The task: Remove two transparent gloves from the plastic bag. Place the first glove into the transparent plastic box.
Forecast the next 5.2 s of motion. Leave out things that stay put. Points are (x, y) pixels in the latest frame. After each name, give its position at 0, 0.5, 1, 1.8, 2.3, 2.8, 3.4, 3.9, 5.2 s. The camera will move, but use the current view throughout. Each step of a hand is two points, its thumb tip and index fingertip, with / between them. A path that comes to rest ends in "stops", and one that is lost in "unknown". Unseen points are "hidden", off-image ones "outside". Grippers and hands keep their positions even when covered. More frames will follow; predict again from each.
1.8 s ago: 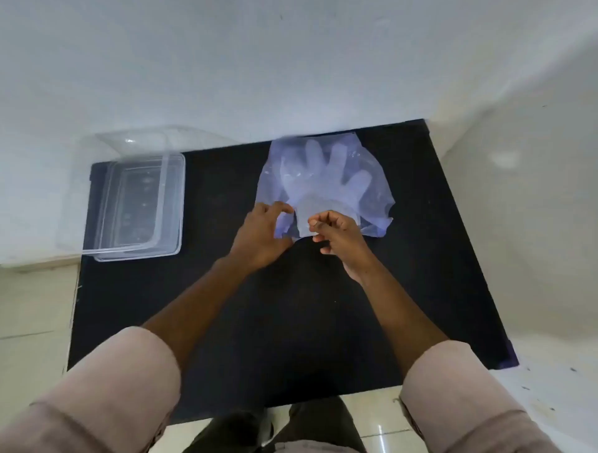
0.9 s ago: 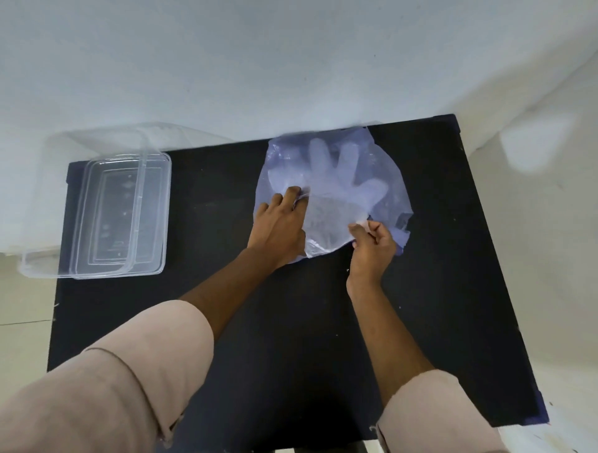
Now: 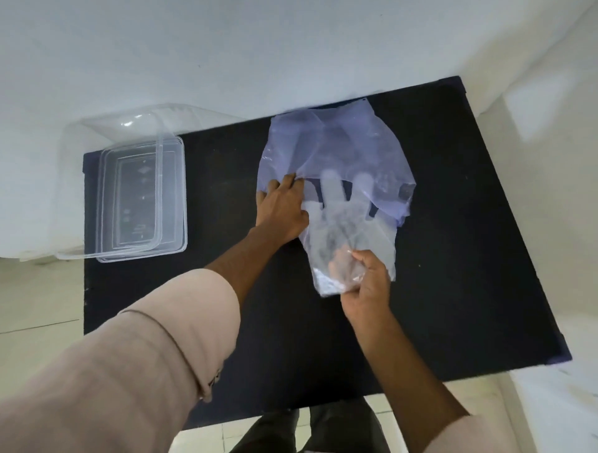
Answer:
transparent plastic glove: (346, 234) (260, 320) (207, 334) (196, 332) (195, 333) (198, 336) (193, 334) (194, 334) (172, 329)
transparent plastic glove: (346, 234) (267, 311) (222, 320) (219, 314) (221, 312) (224, 316) (201, 327) (212, 326) (224, 347)
left hand: (298, 211)/(299, 183) (212, 332)/(214, 321) (201, 356)/(202, 363) (155, 346)/(183, 357) (175, 365)/(184, 354) (181, 371)/(177, 351) (195, 369)/(194, 346) (200, 366)/(178, 340) (193, 349)/(188, 325)
right hand: (343, 253)/(352, 244) (258, 343)/(268, 331) (236, 353)/(257, 344) (173, 389)/(192, 364) (191, 364)/(194, 369) (204, 358)/(200, 371) (213, 334)/(219, 337) (215, 332)/(218, 339) (197, 356)/(194, 347)

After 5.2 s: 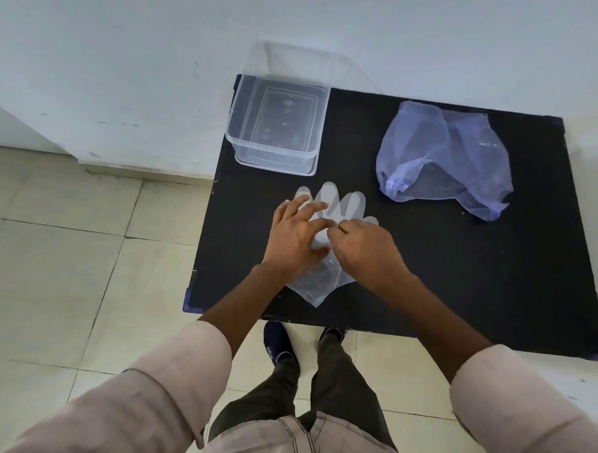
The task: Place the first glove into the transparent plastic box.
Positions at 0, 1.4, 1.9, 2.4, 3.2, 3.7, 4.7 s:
transparent plastic glove: (332, 217) (346, 210) (374, 193) (403, 158) (320, 47) outside (285, 110)
transparent plastic glove: (320, 266) (317, 252) stops
left hand: (328, 245)/(328, 225) (331, 204)/(324, 179) (354, 145)/(356, 142) (398, 94)/(393, 100) outside outside (269, 136)/(275, 127)
right hand: (337, 248)/(338, 239) (378, 201)/(380, 199) (414, 158)/(413, 156) (458, 105)/(458, 108) outside outside (280, 136)/(285, 121)

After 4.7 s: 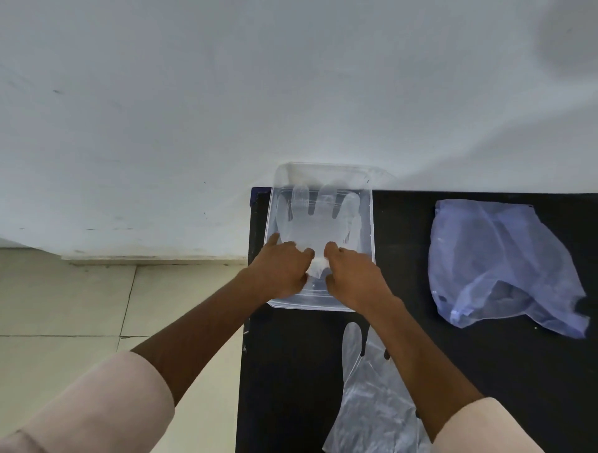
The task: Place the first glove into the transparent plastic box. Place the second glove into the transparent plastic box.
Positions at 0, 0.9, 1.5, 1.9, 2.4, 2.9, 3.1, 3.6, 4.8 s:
transparent plastic glove: (376, 397) (376, 397) (376, 397) (376, 397) (376, 389) (376, 386) (375, 386) (380, 388) (393, 405)
left hand: (308, 275)/(310, 256) (327, 238)/(332, 226) (422, 293)/(430, 287) (433, 404)/(440, 397) (333, 428)/(324, 416) (329, 428)/(326, 422) (332, 430)/(329, 424) (333, 431)/(336, 430) outside/(396, 446)
right hand: (322, 276)/(324, 253) (319, 267)/(313, 263) (446, 290)/(436, 283) (461, 410)/(451, 402) outside outside outside outside outside

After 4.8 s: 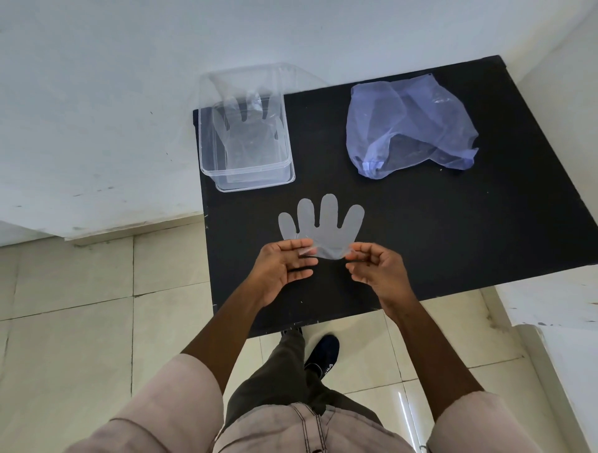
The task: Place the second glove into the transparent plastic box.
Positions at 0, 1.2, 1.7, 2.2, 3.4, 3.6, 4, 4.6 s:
transparent plastic glove: (325, 240) (327, 239) (314, 204) (240, 82) (243, 122) (243, 123) (241, 119) (237, 128)
left hand: (304, 261)/(313, 246) (309, 230)/(317, 229) (298, 173)/(305, 175) (205, 2)/(211, 1) (241, 138)/(246, 147) (242, 145)/(248, 145) (241, 130)/(247, 127) (233, 105)/(238, 100)
right hand: (350, 264)/(350, 248) (349, 241)/(349, 233) (347, 183)/(338, 188) (261, 9)/(251, 7) (253, 136)/(253, 142) (252, 142)/(254, 144) (246, 141)/(251, 139) (246, 141)/(243, 139)

